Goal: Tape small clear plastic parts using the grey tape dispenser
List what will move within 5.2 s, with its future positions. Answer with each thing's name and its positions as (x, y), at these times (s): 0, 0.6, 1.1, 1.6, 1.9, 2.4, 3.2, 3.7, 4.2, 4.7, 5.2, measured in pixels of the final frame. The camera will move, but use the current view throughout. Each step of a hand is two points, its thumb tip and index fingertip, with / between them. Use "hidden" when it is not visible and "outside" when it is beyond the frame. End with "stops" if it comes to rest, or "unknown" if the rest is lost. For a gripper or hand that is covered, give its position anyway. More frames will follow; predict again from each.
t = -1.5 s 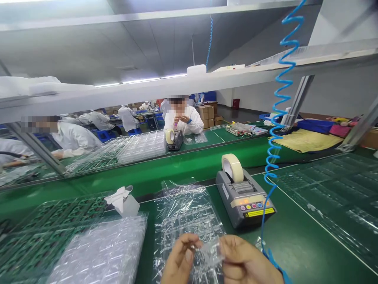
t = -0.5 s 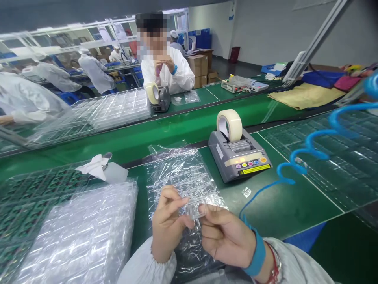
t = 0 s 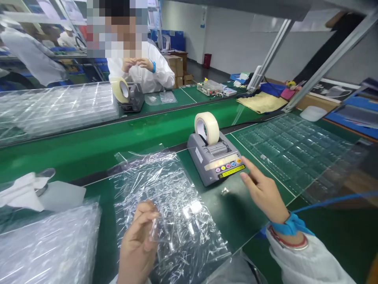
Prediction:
small clear plastic part: (156, 230) (157, 225) (165, 227) (143, 233) (120, 238) (105, 248) (101, 251) (109, 248) (121, 240) (121, 241) (149, 244)
short strip of clear tape: hidden hidden (228, 185) (183, 214) (163, 218) (162, 220) (161, 224) (163, 224) hidden hidden hidden
left hand: (157, 230)/(157, 218) (158, 230)/(156, 216) (160, 229)/(159, 219) (160, 232)/(158, 217) (151, 230)/(148, 216) (155, 225)/(150, 216) (153, 228)/(149, 220) (155, 228)/(152, 225) (157, 232)/(157, 216) (161, 233)/(159, 220) (175, 239)/(172, 210)
right hand: (243, 174)/(244, 157) (250, 173)/(246, 169) (233, 178)/(234, 182) (190, 208)/(198, 220) (165, 214)/(174, 227) (165, 216)/(174, 230) (165, 218)/(173, 231) (166, 217)/(172, 218) (182, 207)/(183, 196) (172, 235)/(162, 213) (186, 224)/(182, 212)

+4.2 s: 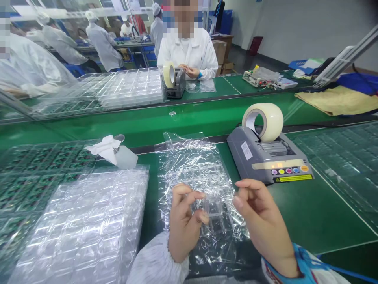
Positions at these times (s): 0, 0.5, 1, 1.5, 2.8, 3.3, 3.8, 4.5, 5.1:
small clear plastic part: (213, 207) (216, 209) (246, 222) (328, 240) (174, 130) stops
small clear plastic part: hidden hidden hidden hidden hidden (236, 220) (273, 220) (288, 231) (271, 203)
left hand: (208, 211)/(205, 196) (211, 213)/(207, 200) (226, 224)/(220, 196) (255, 220)/(251, 201) (192, 154)/(190, 151) (191, 154)/(190, 150) (200, 156)/(197, 153) (281, 243)/(314, 223) (249, 199)/(280, 191)
right hand: (235, 197)/(235, 186) (221, 219)/(214, 196) (232, 213)/(228, 201) (250, 212)/(247, 197) (229, 224)/(230, 234) (242, 226)/(235, 234) (279, 222)/(277, 234) (295, 236)/(281, 240) (323, 195)/(300, 165)

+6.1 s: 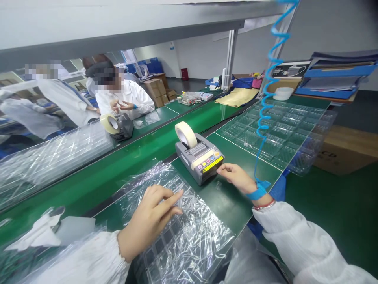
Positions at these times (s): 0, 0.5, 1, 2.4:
short strip of clear tape: (215, 171) (194, 194) (187, 195) hidden
right hand: (216, 170)/(219, 174) (200, 196)/(203, 204) (191, 198)/(195, 207) (196, 201)/(199, 193)

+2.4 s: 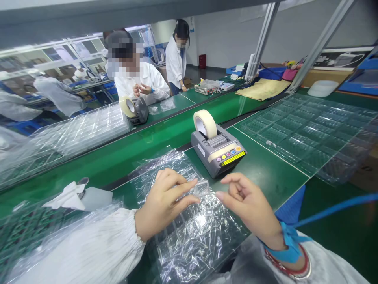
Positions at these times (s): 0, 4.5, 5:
small clear plastic part: (203, 189) (17, 196) (17, 196)
left hand: (196, 199)/(200, 182) (163, 181)/(163, 181) (161, 180)/(162, 181)

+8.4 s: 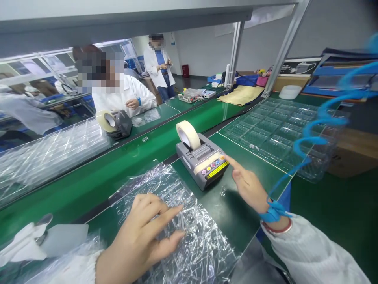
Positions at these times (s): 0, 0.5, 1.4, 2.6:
small clear plastic part: (186, 219) (186, 218) (183, 220) (178, 222)
short strip of clear tape: hidden hidden (222, 193) (189, 215)
right hand: (232, 170)/(225, 159) (229, 172)/(225, 160) (222, 184)/(224, 189) (191, 209)/(196, 218)

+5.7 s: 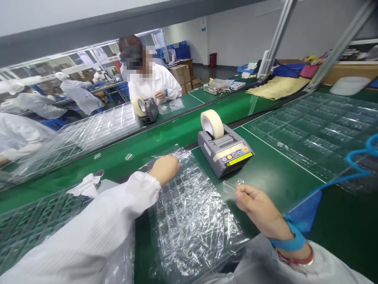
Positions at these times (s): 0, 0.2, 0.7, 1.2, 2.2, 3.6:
small clear plastic part: (230, 190) (235, 192) (231, 203) (217, 198) (219, 205) (220, 201)
short strip of clear tape: hidden hidden hidden hidden (240, 168) (222, 199)
right hand: (236, 191)/(238, 198) (242, 198)/(242, 202) (237, 208)/(236, 213) (249, 163)/(248, 152) (244, 166)/(243, 171) (227, 197)/(232, 204)

